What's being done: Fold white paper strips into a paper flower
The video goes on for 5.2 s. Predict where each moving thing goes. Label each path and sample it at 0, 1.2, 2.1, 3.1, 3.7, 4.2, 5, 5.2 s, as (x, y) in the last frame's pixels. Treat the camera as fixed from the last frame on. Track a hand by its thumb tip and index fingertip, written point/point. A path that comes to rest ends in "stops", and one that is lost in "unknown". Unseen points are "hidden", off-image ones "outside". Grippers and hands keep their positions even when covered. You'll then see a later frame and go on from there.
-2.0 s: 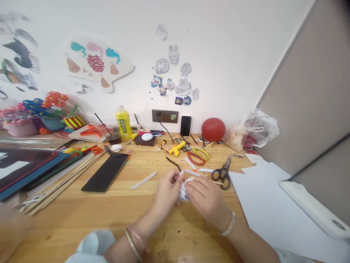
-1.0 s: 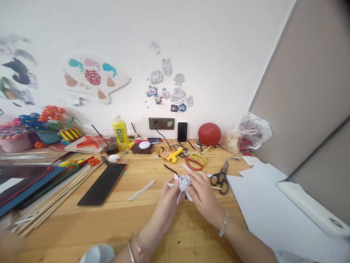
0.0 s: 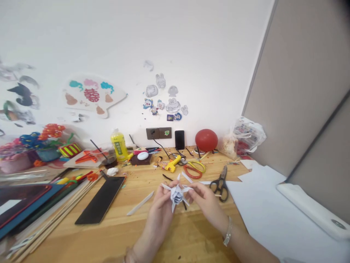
white paper flower: (177, 194) (184, 210) (184, 207) (184, 205) (187, 208) (185, 208) (184, 208) (183, 206)
left hand: (173, 192)/(170, 185) (184, 200)/(186, 196) (182, 199)/(182, 197) (180, 199)/(182, 197) (182, 201)/(185, 199) (184, 201)/(186, 198) (184, 199)/(183, 197) (183, 200)/(182, 198)
right hand: (189, 188)/(186, 189) (185, 196)/(182, 193) (185, 196)/(184, 197) (185, 196)/(185, 198) (187, 200)/(188, 202) (186, 196)/(187, 202) (187, 196)/(184, 197) (186, 197)/(185, 199)

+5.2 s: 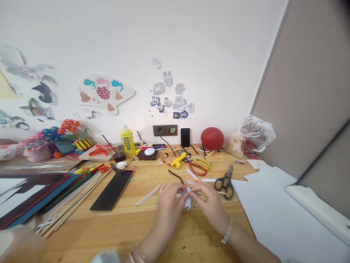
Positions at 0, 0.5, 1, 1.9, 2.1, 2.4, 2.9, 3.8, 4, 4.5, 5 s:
white paper flower: (188, 200) (190, 203) (189, 202) (191, 206) (193, 206) (192, 201) (195, 211) (189, 200) (189, 204) (193, 211) (193, 210)
left hand: (187, 194)/(187, 192) (189, 195)/(188, 193) (188, 195)/(188, 193) (188, 195)/(189, 189) (189, 194)/(187, 186) (188, 193)/(188, 188) (192, 201)/(190, 200) (186, 192)/(185, 193) (189, 194)/(187, 196) (191, 198)/(188, 197) (191, 201)/(191, 200)
right hand: (191, 191)/(190, 194) (192, 192)/(192, 197) (192, 193)/(192, 196) (190, 193)/(191, 193) (192, 192)/(191, 195) (193, 189)/(192, 195) (191, 193)/(193, 197) (191, 192)/(189, 193) (193, 192)/(191, 194) (189, 200)/(192, 195) (192, 199)/(194, 197)

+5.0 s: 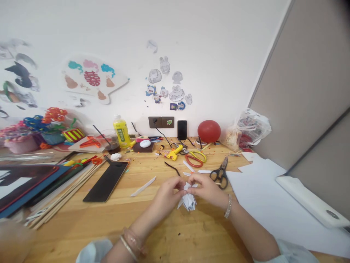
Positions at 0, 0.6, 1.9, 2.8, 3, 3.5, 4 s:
white paper flower: (188, 199) (186, 198) (179, 193) (179, 193) (183, 196) (179, 192) (182, 185)
left hand: (187, 191)/(186, 191) (186, 184)/(186, 180) (180, 175)/(178, 182) (180, 174)/(179, 181) (187, 181)/(184, 185) (183, 177)/(180, 181) (180, 179)/(182, 181)
right hand: (187, 189)/(190, 188) (185, 188)/(187, 190) (189, 192)/(185, 196) (190, 191)/(182, 189) (189, 188)/(184, 188) (190, 192)/(183, 192) (186, 186)/(187, 181)

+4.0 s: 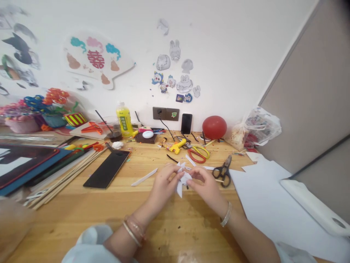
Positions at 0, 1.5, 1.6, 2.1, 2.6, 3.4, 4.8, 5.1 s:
left hand: (183, 173)/(184, 175) (181, 167)/(181, 172) (175, 163)/(182, 167) (189, 179)/(186, 163) (186, 173)/(190, 171) (185, 172)/(188, 176) (188, 177)/(189, 179) (184, 176)/(182, 170)
right hand: (188, 180)/(190, 176) (184, 188)/(181, 177) (185, 186)/(182, 175) (186, 182)/(183, 171) (183, 184)/(181, 173) (185, 182)/(183, 172) (191, 175)/(193, 176) (191, 174)/(193, 177)

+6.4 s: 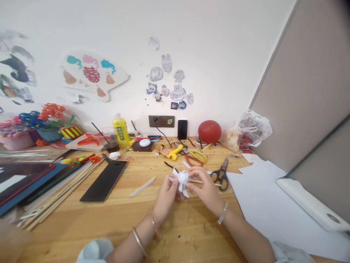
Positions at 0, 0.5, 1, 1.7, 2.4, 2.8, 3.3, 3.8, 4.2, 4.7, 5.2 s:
white paper flower: (183, 180) (185, 179) (185, 180) (184, 182) (184, 181) (183, 181) (183, 182) (184, 181) (183, 182) (184, 187) (184, 184)
left hand: (180, 178)/(179, 183) (183, 180)/(186, 181) (189, 187)/(185, 183) (185, 182)/(184, 187) (183, 180)/(183, 188) (182, 180)/(182, 189) (184, 181)/(183, 187) (184, 181)/(183, 187) (185, 181)/(184, 189) (185, 181)/(186, 183) (183, 182)/(185, 176)
right hand: (188, 183)/(190, 179) (191, 180)/(193, 180) (191, 181)/(190, 184) (188, 184)/(188, 185) (187, 184)/(187, 184) (188, 183)/(187, 185) (189, 182)/(187, 186) (189, 181)/(188, 185) (189, 182)/(189, 184) (184, 189)/(181, 183) (187, 188)/(183, 178)

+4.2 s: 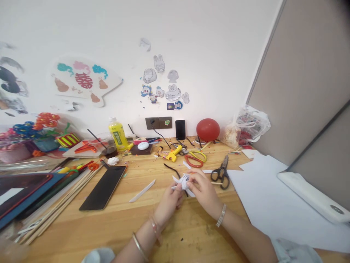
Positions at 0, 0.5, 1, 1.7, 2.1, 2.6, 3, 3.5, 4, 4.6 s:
white paper flower: (184, 183) (185, 187) (184, 185) (182, 189) (181, 189) (183, 187) (185, 187) (185, 193) (185, 190) (187, 190)
short wooden stick: (216, 183) (216, 183) (216, 183) hidden hidden hidden hidden (200, 177) (193, 192) (190, 182)
left hand: (185, 182)/(184, 189) (185, 182)/(186, 183) (182, 183)/(185, 177) (181, 180)/(176, 176) (177, 180)/(175, 190) (184, 194)/(183, 187) (184, 192)/(183, 186) (188, 197)/(181, 186) (186, 195)/(186, 186) (186, 194)/(188, 186)
right hand: (189, 182)/(189, 184) (184, 190)/(181, 183) (187, 189)/(183, 179) (197, 176)/(195, 180) (198, 175)/(195, 177) (189, 181)/(188, 185) (191, 177)/(191, 178) (195, 179)/(198, 178) (192, 189)/(188, 186) (189, 184)/(186, 187)

